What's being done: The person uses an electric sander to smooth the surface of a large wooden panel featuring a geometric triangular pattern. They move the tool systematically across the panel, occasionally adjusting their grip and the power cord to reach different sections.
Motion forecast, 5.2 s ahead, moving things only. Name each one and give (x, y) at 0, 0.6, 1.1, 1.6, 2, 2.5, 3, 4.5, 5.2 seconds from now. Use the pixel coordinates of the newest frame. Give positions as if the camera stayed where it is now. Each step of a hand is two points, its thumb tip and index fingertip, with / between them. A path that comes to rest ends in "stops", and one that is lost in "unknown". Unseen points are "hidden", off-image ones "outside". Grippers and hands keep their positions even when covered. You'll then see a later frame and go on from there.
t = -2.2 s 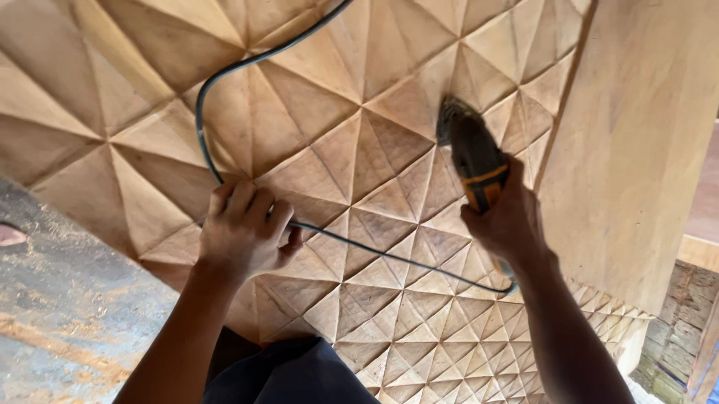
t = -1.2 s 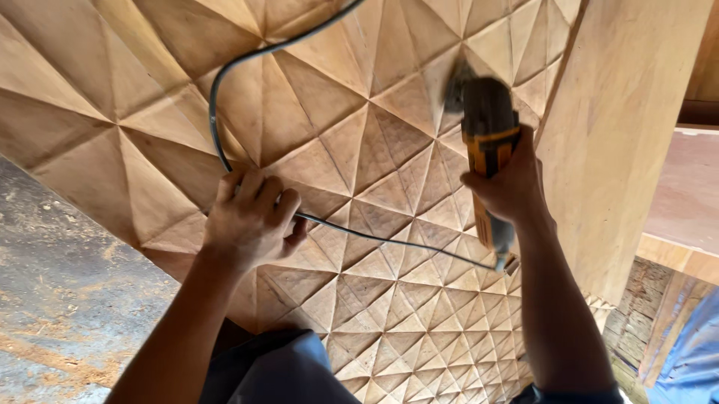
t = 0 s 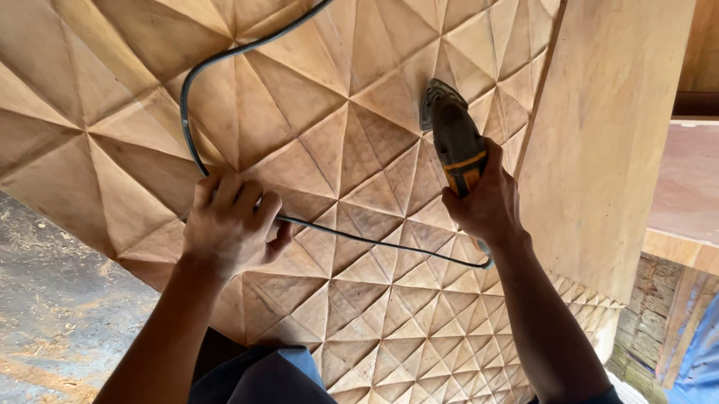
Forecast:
orange and black electric sander: (464, 168) (471, 165) (463, 172) (460, 170) (477, 134) (468, 146) (473, 135) (474, 144) (465, 172)
black power cord: (201, 166) (208, 167) (213, 171) (211, 168) (209, 164) (210, 167) (205, 163) (194, 162) (172, 151)
left hand: (281, 216)/(263, 204) (281, 219)/(262, 209) (282, 220)/(263, 208) (280, 220)/(262, 207) (283, 221)/(264, 208) (285, 225)/(264, 210) (283, 222)/(263, 208) (295, 222)/(272, 207) (300, 223)/(270, 212)
right hand: (452, 179)/(487, 130) (458, 181)/(493, 132) (446, 185)/(483, 140) (444, 187)/(479, 141) (457, 160)/(491, 113) (444, 168)/(481, 125) (447, 169)/(481, 120) (451, 168)/(491, 126) (442, 197)/(475, 161)

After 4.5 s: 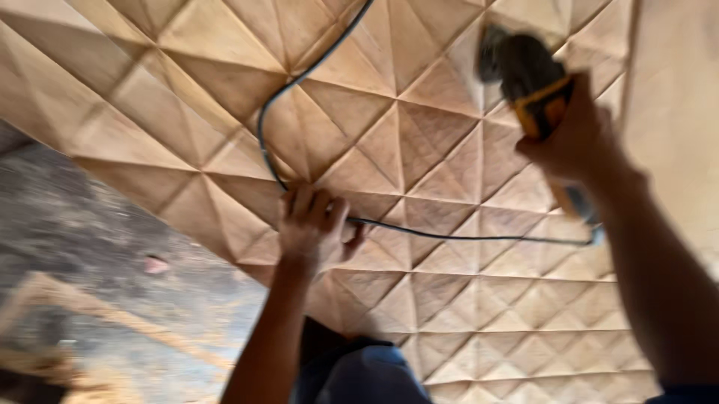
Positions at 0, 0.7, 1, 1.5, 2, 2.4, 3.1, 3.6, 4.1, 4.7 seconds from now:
orange and black electric sander: (543, 114) (537, 147) (537, 141) (526, 118) (510, 117) (513, 115) outside outside outside outside
black power cord: (280, 182) (263, 176) (264, 178) (259, 175) (254, 170) (272, 175) (231, 103) (231, 103) (261, 201) (193, 270)
left hand: (361, 222)/(339, 211) (366, 222)/(338, 215) (365, 223)/(337, 216) (367, 222)/(336, 216) (369, 223)/(338, 215) (372, 230)/(343, 211) (459, 101)/(468, 34) (418, 243)/(440, 195) (315, 312)/(322, 282) (238, 353)/(229, 335)
right hand: (519, 146)/(562, 90) (512, 178)/(549, 133) (512, 174)/(546, 127) (504, 156)/(537, 108) (486, 155)/(521, 111) (476, 147)/(526, 109) outside/(439, 399) outside/(522, 399) outside outside

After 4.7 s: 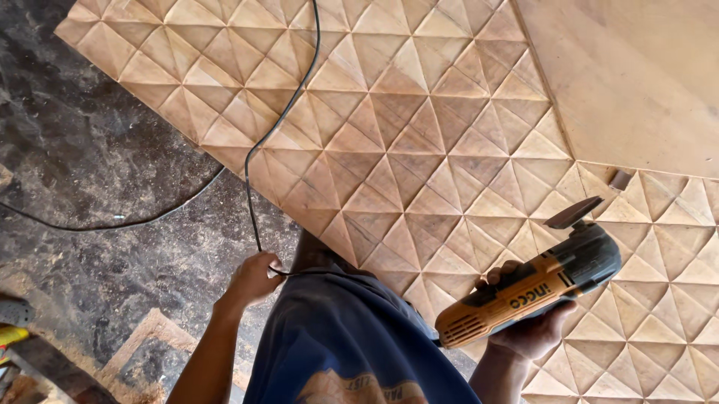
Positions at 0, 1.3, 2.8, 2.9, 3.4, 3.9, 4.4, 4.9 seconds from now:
orange and black electric sander: (534, 286) (490, 266) (471, 130) (458, 119) (438, 84) (431, 75) (430, 77) (423, 72)
black power cord: (259, 247) (250, 139) (273, 103) (273, 101) (282, 118) (279, 117) (286, 121) (281, 111)
left hand: (283, 274)/(278, 263) (254, 136)/(245, 133) (273, 77)/(266, 65) (273, 73)/(265, 64) (280, 98)/(273, 79) (278, 112)/(276, 92) (281, 119)/(271, 87) (275, 108)/(269, 85)
right hand: (576, 309)/(531, 272) (480, 281)/(489, 258) (446, 147)/(492, 106) (439, 137)/(471, 87) (448, 96)/(424, 60) (440, 92)/(420, 55) (439, 94)/(415, 60) (427, 93)/(409, 56)

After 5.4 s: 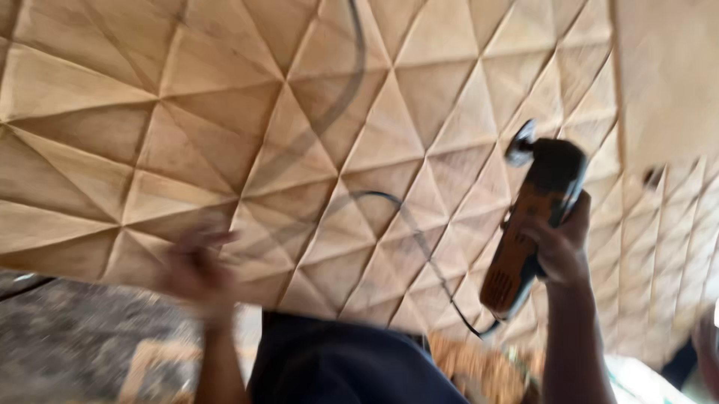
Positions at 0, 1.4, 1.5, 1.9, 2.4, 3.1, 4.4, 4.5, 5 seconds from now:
orange and black electric sander: (537, 213) (447, 211) (454, 207) (455, 205) (445, 171) (445, 141) (455, 165) (471, 167) (461, 191)
black power cord: (264, 180) (190, 68) stops
left hand: (242, 213)/(197, 195) (464, 265)/(442, 232) (463, 270)/(441, 238) (441, 273)/(416, 225) (408, 216)/(428, 150) (403, 169)/(434, 121) (429, 201)/(435, 141) (445, 210)/(447, 144) (459, 242)/(447, 177)
right hand: (518, 215)/(557, 176) (423, 215)/(485, 174) (425, 215)/(485, 174) (427, 206)/(467, 185) (432, 158)/(430, 158) (437, 117)/(432, 123) (439, 147)/(435, 149) (452, 153)/(447, 154) (442, 187)/(443, 185)

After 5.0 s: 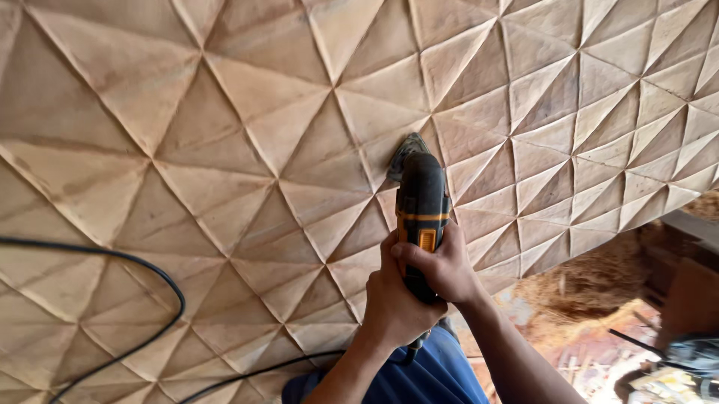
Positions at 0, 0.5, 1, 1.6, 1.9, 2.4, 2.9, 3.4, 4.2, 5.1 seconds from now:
orange and black electric sander: (422, 230) (414, 239) (423, 231) (407, 227) (415, 237) (428, 217) (427, 213) (423, 218) (441, 199) (437, 209)
left hand: (443, 291)/(403, 223) (428, 292)/(393, 234) (441, 288)/(407, 241) (444, 286)/(406, 235) (444, 283)/(404, 236) (444, 296)/(404, 255) (464, 275)/(421, 226) (453, 275)/(417, 228) (473, 265)/(424, 214) (495, 255)/(439, 214)
right hand: (399, 247)/(403, 234) (391, 250)/(394, 243) (390, 256)/(397, 235) (388, 251)/(408, 217) (389, 251)/(398, 240) (401, 250)/(409, 235) (411, 234)/(419, 211) (403, 242)/(414, 212) (423, 225)/(424, 216) (420, 243)/(422, 210)

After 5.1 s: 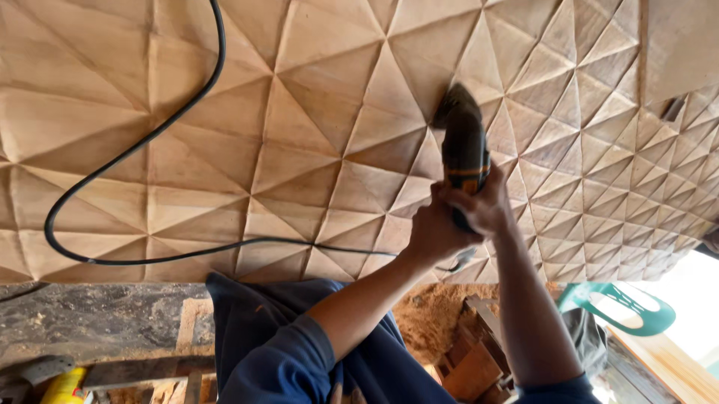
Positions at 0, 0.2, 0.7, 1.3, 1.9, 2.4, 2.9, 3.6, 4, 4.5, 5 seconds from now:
orange and black electric sander: (465, 174) (477, 169) (492, 166) (483, 168) (484, 180) (479, 173) (489, 159) (480, 170) (469, 175) (465, 175) (482, 144)
left hand: (484, 235)/(449, 185) (499, 238)/(461, 191) (534, 230)/(487, 185) (531, 240)/(497, 200) (482, 246)/(452, 168) (502, 234)/(462, 182) (519, 229)/(491, 200) (488, 243)/(458, 204) (441, 252)/(429, 209) (384, 238)/(393, 221) (461, 238)/(440, 174)
right hand: (442, 192)/(456, 167) (454, 189)/(467, 166) (468, 187)/(483, 153) (466, 193)/(488, 164) (471, 187)/(474, 169) (449, 180)/(484, 150) (458, 178)/(492, 144) (455, 182)/(485, 156) (446, 177)/(479, 149) (445, 175)/(477, 152) (456, 159)/(489, 139)

